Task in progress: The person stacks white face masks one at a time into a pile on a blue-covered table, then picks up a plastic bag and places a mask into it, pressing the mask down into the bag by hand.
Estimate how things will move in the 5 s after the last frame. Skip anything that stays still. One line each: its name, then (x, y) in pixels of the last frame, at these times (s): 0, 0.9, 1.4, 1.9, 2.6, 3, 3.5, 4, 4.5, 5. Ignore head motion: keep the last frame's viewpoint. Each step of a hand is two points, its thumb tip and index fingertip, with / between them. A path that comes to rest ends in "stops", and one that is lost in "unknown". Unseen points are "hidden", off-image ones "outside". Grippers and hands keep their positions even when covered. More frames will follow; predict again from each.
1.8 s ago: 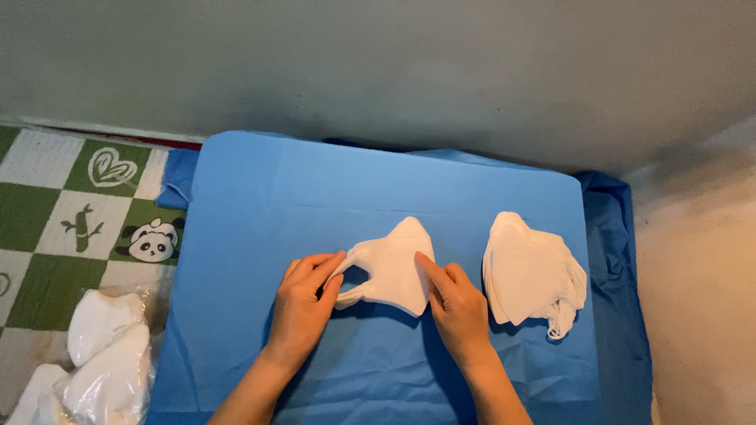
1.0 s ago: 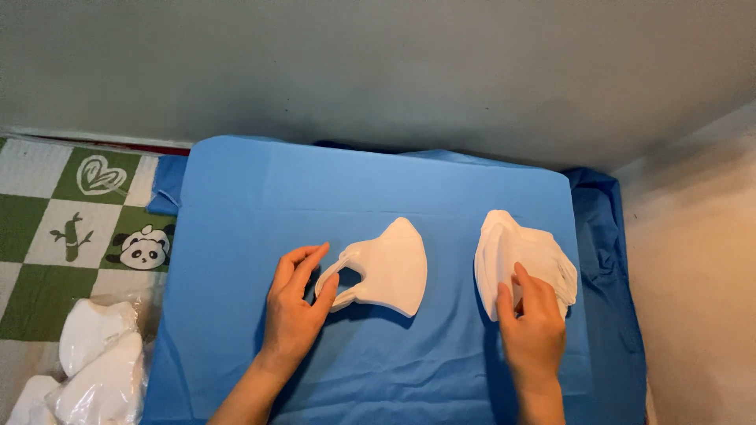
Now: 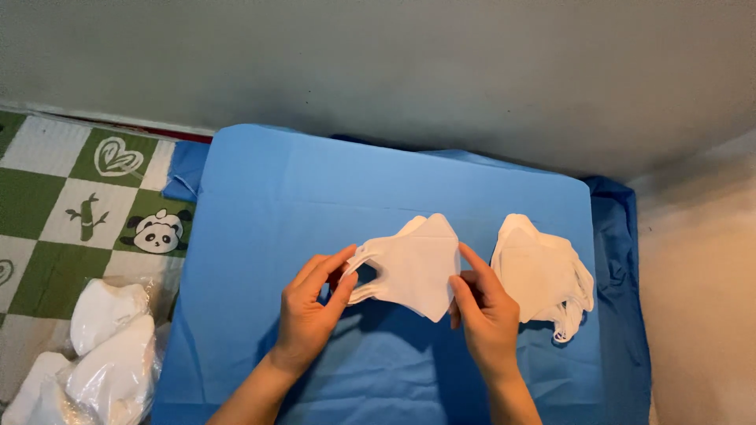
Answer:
white face mask: (534, 274) (534, 274) (533, 268) (547, 268) (421, 288) (413, 267) (409, 267) (425, 257) stops
white face mask: hidden hidden hidden hidden (532, 274) (532, 274) (532, 274) (534, 271) (551, 270) (445, 292)
left hand: (355, 282)/(356, 251) (346, 278)/(352, 254) (354, 282)/(348, 249) (350, 280)/(345, 249) (366, 302)/(371, 264) (350, 280)/(354, 252) (345, 279)/(350, 254) (355, 282)/(346, 243) (353, 283)/(343, 245) (375, 324)/(371, 251)
right hand: (453, 282)/(459, 248) (435, 284)/(429, 258) (488, 276)/(533, 254) (527, 278)/(536, 266) (458, 289)/(452, 295) (443, 269)/(448, 242) (434, 270)/(431, 250) (484, 302)/(529, 270) (535, 304)/(541, 277) (475, 332)/(495, 280)

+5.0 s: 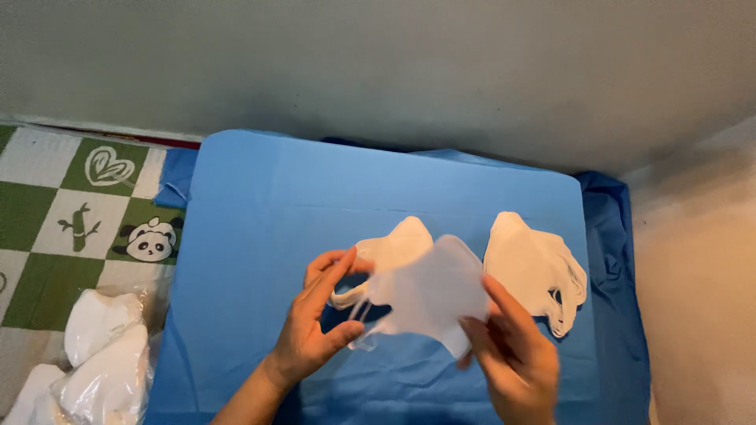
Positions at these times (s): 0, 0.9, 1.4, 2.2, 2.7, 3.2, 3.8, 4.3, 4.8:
white face mask: (432, 293) (398, 269) (401, 268) (401, 268) hidden hidden hidden hidden hidden
white face mask: (523, 266) (523, 266) (523, 265) (552, 272) (417, 268) (398, 273) stops
white face mask: hidden hidden hidden (522, 273) (522, 273) (522, 273) (522, 273) (527, 275) (526, 289)
left hand: (362, 328)/(360, 253) (337, 279)/(342, 258) (346, 285)/(338, 252) (348, 286)/(341, 250) (349, 296)/(341, 251) (343, 285)/(342, 263) (342, 289)/(336, 258) (343, 289)/(336, 259) (352, 299)/(348, 262)
right hand: (466, 332)/(484, 279) (423, 291)/(428, 263) (478, 298)/(519, 263) (560, 302)/(567, 279) (445, 299)/(465, 252) (429, 295)/(433, 263) (458, 290)/(469, 260) (491, 298)/(523, 271) (550, 330)/(551, 314)

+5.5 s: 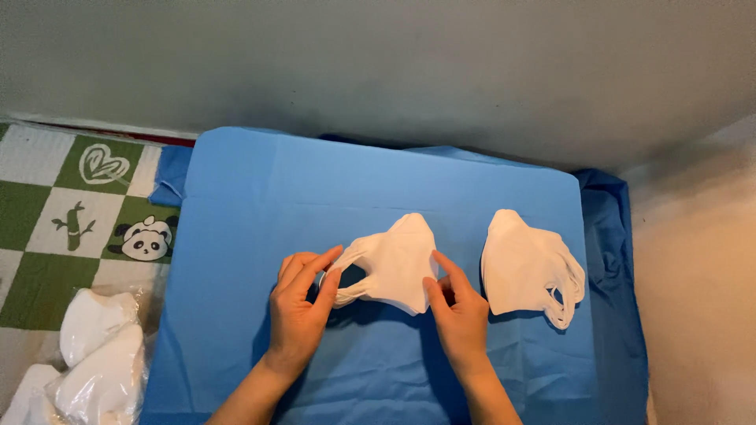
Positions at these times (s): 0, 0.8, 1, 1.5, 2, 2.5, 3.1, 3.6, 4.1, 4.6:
stack of white face masks: (395, 268) (395, 275) (393, 276) (393, 292) (401, 311) (404, 313) (401, 310) (404, 312) (397, 315) (405, 313)
left hand: (339, 274)/(340, 251) (390, 268)/(373, 243) (389, 270)/(377, 240) (390, 302)/(394, 267) (391, 319)/(399, 285) (391, 321)/(401, 275) (386, 322)/(399, 283) (387, 324)/(398, 287) (376, 326)/(389, 294) (340, 348)/(355, 274)
right hand: (426, 282)/(434, 256) (410, 289)/(433, 256) (410, 289)/(433, 255) (413, 317)/(429, 268) (400, 326)/(443, 276) (407, 344)/(431, 280) (402, 335)/(428, 273) (406, 348)/(440, 285) (404, 340)/(428, 275) (423, 325)/(418, 292)

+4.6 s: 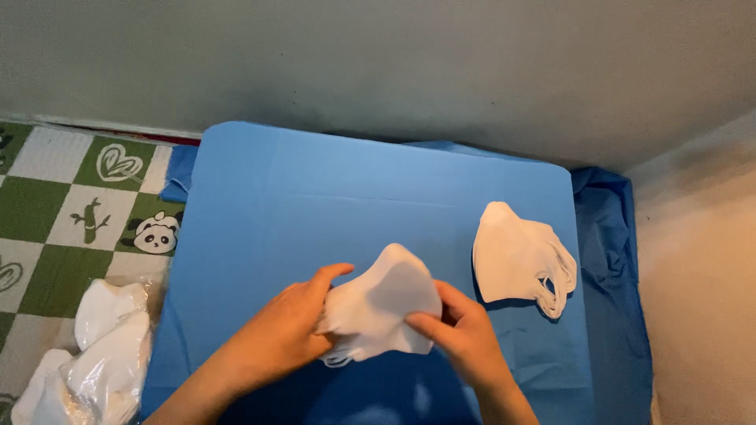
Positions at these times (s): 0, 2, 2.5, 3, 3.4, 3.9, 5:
stack of white face masks: (384, 307) (402, 309) (402, 309) (402, 309) (402, 309) (407, 310) (377, 294)
clear plastic bag: hidden hidden hidden (423, 239) (383, 193) (364, 206) (374, 215)
left hand: (331, 343)/(347, 272) (308, 294)/(313, 279) (335, 291)/(342, 266) (364, 239)/(369, 226) (331, 224)/(333, 212) (371, 273)/(376, 257) (367, 256)/(373, 243)

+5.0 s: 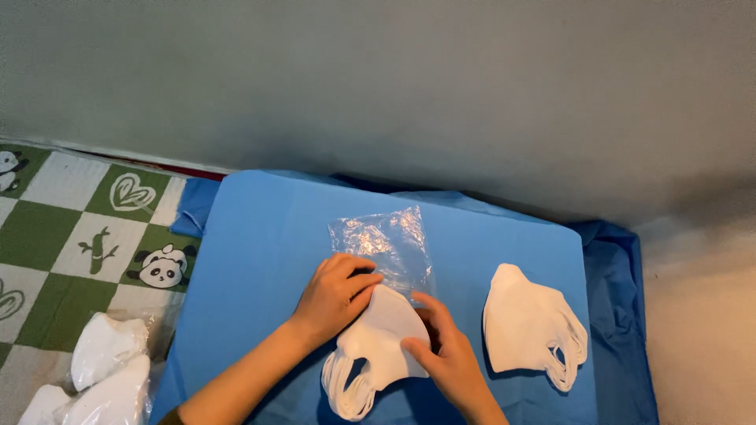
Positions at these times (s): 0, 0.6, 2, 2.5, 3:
stack of white face masks: (384, 339) (383, 338) (386, 320) (379, 316) (376, 316)
clear plastic bag: (383, 250) (386, 249) (376, 243) (372, 242) (369, 243)
left hand: (373, 292)/(380, 279) (381, 300)/(386, 283) (370, 319)/(365, 277) (362, 308)/(361, 276) (364, 307)/(357, 275)
right hand: (406, 346)/(412, 303) (402, 338)/(396, 303) (409, 322)/(419, 288) (398, 363)/(389, 297) (397, 333)/(385, 300)

